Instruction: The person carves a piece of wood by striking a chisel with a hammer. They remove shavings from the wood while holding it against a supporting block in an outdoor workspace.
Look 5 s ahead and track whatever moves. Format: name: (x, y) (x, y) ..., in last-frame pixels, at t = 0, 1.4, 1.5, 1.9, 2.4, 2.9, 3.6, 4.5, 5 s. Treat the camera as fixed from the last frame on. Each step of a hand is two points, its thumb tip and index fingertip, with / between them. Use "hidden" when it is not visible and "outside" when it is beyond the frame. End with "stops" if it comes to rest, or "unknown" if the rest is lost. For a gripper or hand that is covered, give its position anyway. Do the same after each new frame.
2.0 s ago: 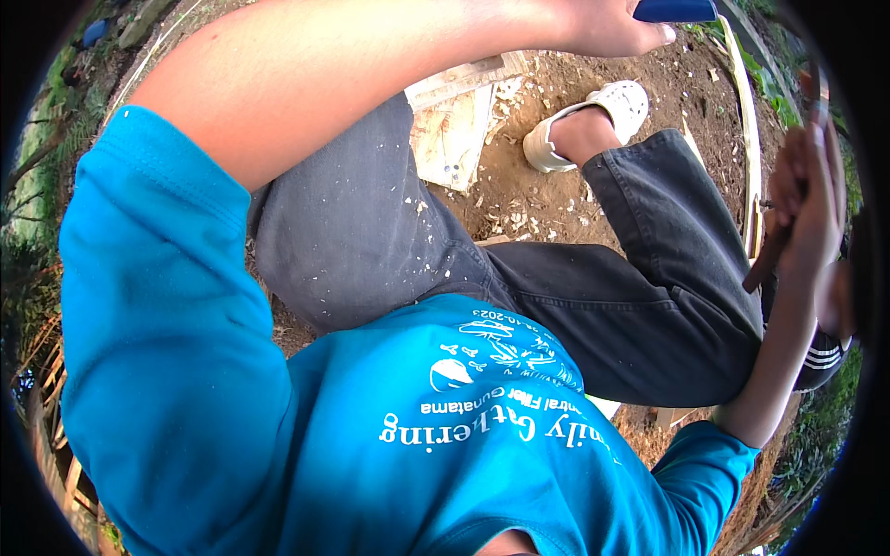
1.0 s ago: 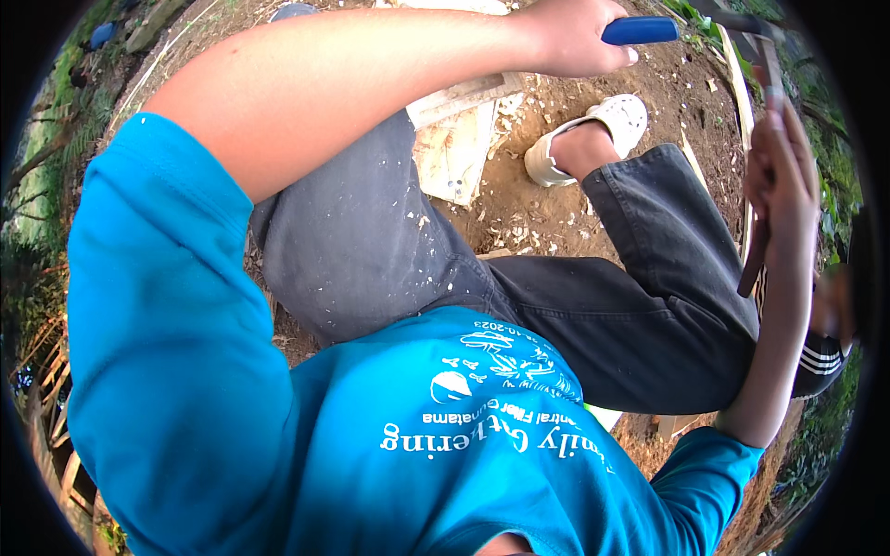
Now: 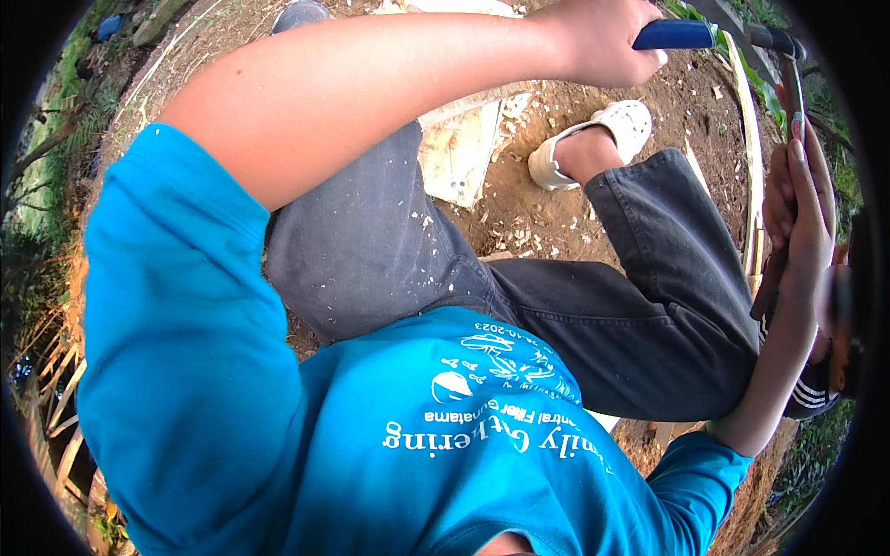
blue-handled chisel: (647, 35) (644, 19) (647, 20) (636, 21) (642, 28) (638, 31) (636, 31) (639, 40) (625, 41)
wooden-handled hammer: (795, 146) (778, 132) (812, 149) (764, 129) (760, 135) (751, 140) (755, 139) (801, 152) (782, 147)
left hand: (667, 47)/(654, 40) (692, 42)/(663, 38) (691, 42)/(664, 38) (680, 44)/(651, 38) (677, 49)/(653, 43) (676, 70)/(653, 48) (668, 52)/(648, 44) (663, 76)/(640, 58) (648, 72)/(624, 58)
right hand: (791, 140)/(779, 102) (776, 120)/(754, 84) (803, 130)/(787, 84) (760, 109)/(745, 78) (767, 119)/(759, 95) (747, 120)/(735, 98) (749, 123)/(737, 107) (802, 131)/(783, 102) (781, 121)/(761, 107)

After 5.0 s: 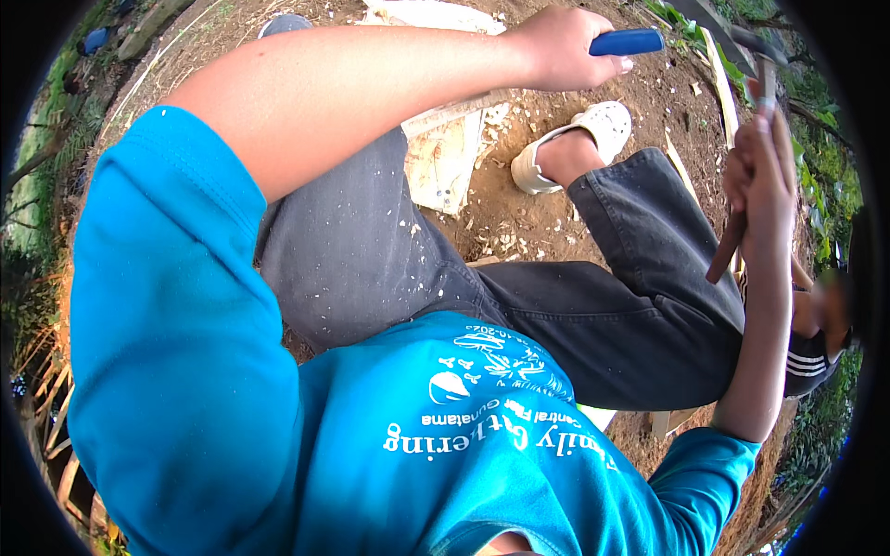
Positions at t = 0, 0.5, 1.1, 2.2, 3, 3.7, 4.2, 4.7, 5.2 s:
blue-handled chisel: (604, 44) (602, 49) (626, 28) (622, 30) (626, 34) (616, 37) (612, 43) (609, 45) (604, 46)
wooden-handled hammer: (761, 139) (751, 134) (749, 130) (790, 136) (764, 128) (779, 136) (728, 133) (723, 132) (730, 126)
left hand: (626, 74)/(603, 61) (622, 73)/(598, 62) (660, 47)/(637, 39) (659, 42)/(632, 38) (649, 62)/(632, 43) (642, 56)/(621, 45) (633, 71)/(613, 58) (630, 71)/(610, 61) (624, 72)/(606, 59)
right hand: (758, 114)/(739, 102) (748, 111)/(731, 98) (745, 115)/(728, 83) (773, 116)/(757, 78) (750, 107)/(736, 85) (755, 111)/(739, 97) (733, 119)/(722, 96) (737, 113)/(723, 100) (733, 110)/(718, 89)

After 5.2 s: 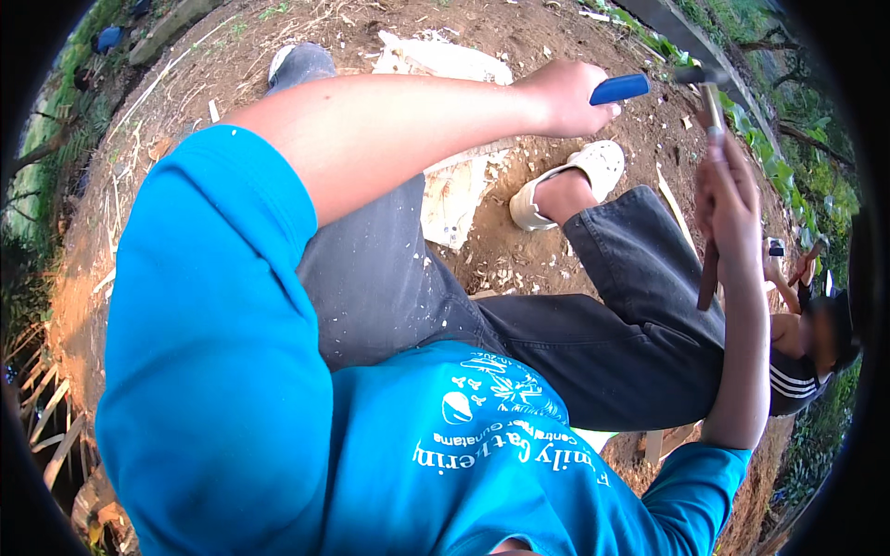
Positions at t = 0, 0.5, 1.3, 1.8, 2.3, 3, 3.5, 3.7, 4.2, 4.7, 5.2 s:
blue-handled chisel: (602, 92) (599, 91) (607, 97) (592, 98) (591, 100) (588, 109) (610, 95) (597, 100) (593, 101) (592, 108) (607, 99)
wooden-handled hammer: (715, 164) (706, 166) (760, 166) (702, 167) (688, 170) (723, 164) (767, 169) (705, 171) (727, 170) (746, 168) (733, 168)
left hand: (620, 116)/(603, 103) (613, 115)/(593, 104) (623, 119)/(603, 103) (616, 121)/(596, 107) (612, 128)/(594, 113) (606, 133)/(591, 116) (629, 123)/(614, 104) (617, 126)/(602, 108) (610, 129)/(598, 112) (604, 137)/(591, 122) (627, 128)/(614, 109)
right hand: (718, 149)/(705, 129) (708, 150)/(696, 144) (756, 151)/(743, 122) (705, 151)/(692, 134) (698, 154)/(685, 139) (716, 150)/(700, 127) (764, 154)/(751, 124) (715, 154)/(704, 134) (722, 152)/(709, 132) (725, 151)/(713, 130) (733, 154)/(718, 121)

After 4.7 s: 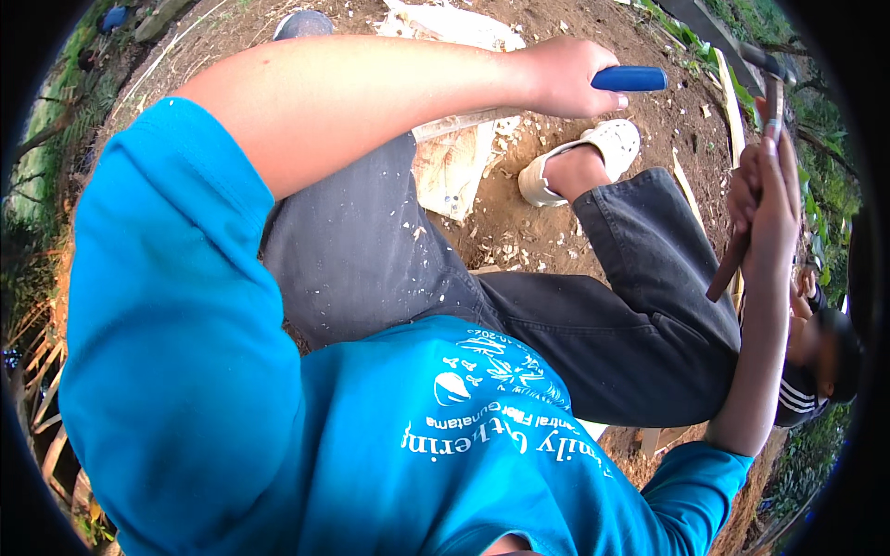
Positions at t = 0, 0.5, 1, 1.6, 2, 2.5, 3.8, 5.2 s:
blue-handled chisel: (605, 79) (622, 70) (612, 82) (646, 89) (681, 141) (619, 89) (599, 69) (612, 89)
wooden-handled hammer: (768, 157) (755, 155) (782, 157) (768, 157) (749, 215) (697, 182) (674, 151) (656, 102)
left hand: (617, 111)/(604, 95) (642, 102)/(629, 82) (629, 115)/(616, 94) (668, 133)/(655, 107) (594, 142)/(621, 89) (449, 113)/(455, 102) (438, 118)/(450, 108) (422, 116)/(422, 87)
right hand: (747, 136)/(734, 113) (756, 139)/(740, 104) (756, 141)/(738, 109) (759, 133)/(749, 104) (734, 136)/(734, 59) (633, 53)/(671, 56) (581, 72)/(620, 48) (600, 119)/(621, 77)

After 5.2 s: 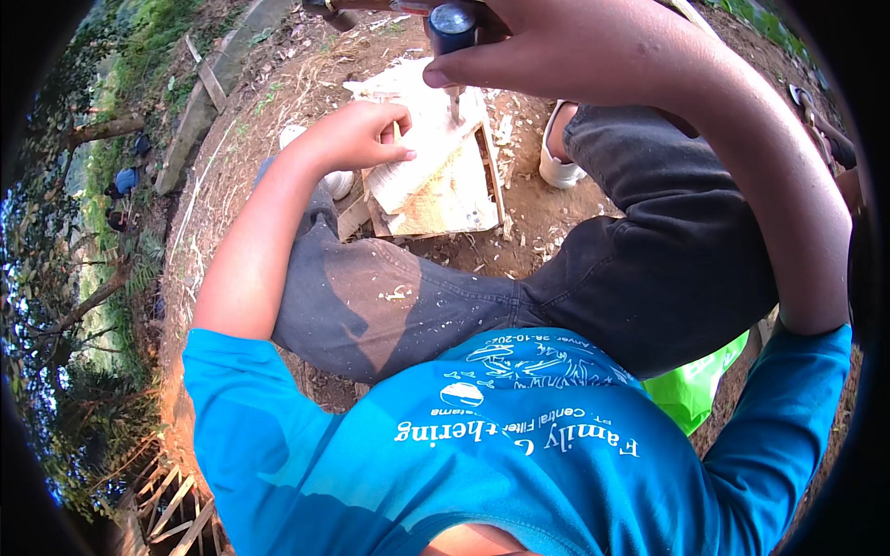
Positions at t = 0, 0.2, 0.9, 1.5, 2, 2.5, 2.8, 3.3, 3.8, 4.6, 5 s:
blue-handled chisel: (452, 43) (457, 42) (460, 44) (505, 46) (513, 33) (515, 36) (507, 18) (487, 14) (478, 70) (446, 96) (434, 93)
wooden-handled hammer: (494, 21) (499, 21) (502, 22) (684, 73) (698, 63) outside outside outside outside (446, 30) (426, 25)
pale notched wood piece: (427, 153) (427, 153) (427, 153) (436, 148) (437, 151) (443, 149) (437, 147) (439, 150) (423, 170) (443, 162) (443, 162)
left hand: (411, 158)/(400, 134) (404, 142)/(397, 129) (403, 141)/(394, 130) (457, 161)/(459, 78) (421, 120)/(398, 90) (401, 165)/(436, 145) (409, 185)/(401, 149) (413, 201)/(408, 144) (416, 198)/(427, 134) (467, 141)/(468, 115) (464, 118)/(449, 107)
right hand: (452, 71)/(461, 28) (455, 71)/(467, 27) (456, 63)/(469, 25) (477, 4)/outside outside outside outside outside (486, 14)/outside (427, 92)/(403, 11) (403, 88)/(385, 13)

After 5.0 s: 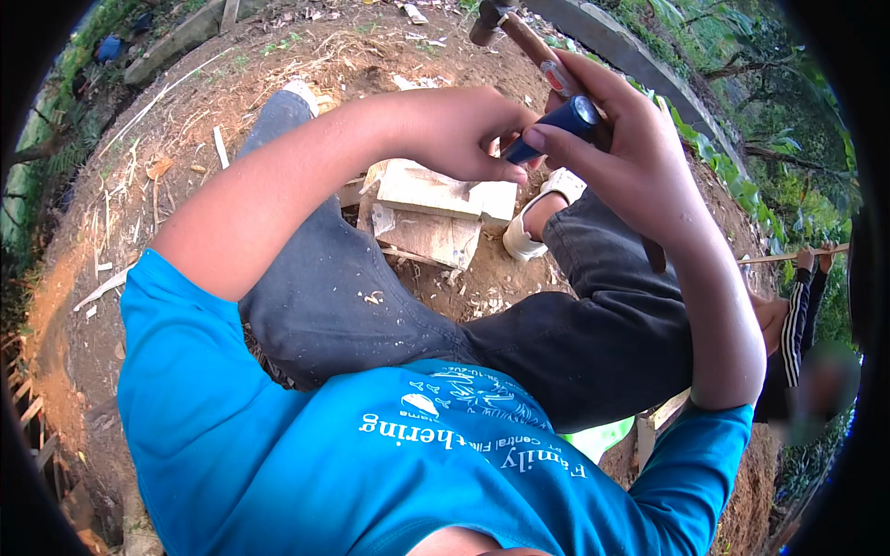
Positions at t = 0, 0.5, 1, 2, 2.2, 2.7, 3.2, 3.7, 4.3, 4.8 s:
blue-handled chisel: (528, 146) (535, 143) (547, 166) (557, 174) (559, 176) (550, 164) (563, 144) (488, 86) (455, 90) (448, 86)
wooden-handled hammer: (577, 104) (706, 171) (724, 261) (707, 294) (686, 289) (687, 287) (673, 288) (669, 284) (670, 284) (658, 280)
left hand: (529, 176)/(513, 158) (530, 182)/(549, 154) (543, 194)/(569, 172) (550, 201)/(562, 181) (554, 206)/(561, 186) (550, 191)/(557, 166) (598, 185)/(583, 167) (551, 56)/(520, 100) (509, 61)/(485, 105) (490, 61)/(470, 106)
right hand: (533, 134)/(547, 68) (694, 181)/(678, 127) (710, 252)/(716, 199) (698, 283)/(702, 239) (687, 284)/(693, 239) (689, 286)/(689, 242) (673, 288)/(669, 242) (668, 284)/(664, 242) (668, 284)/(671, 238) (656, 282)/(660, 226)

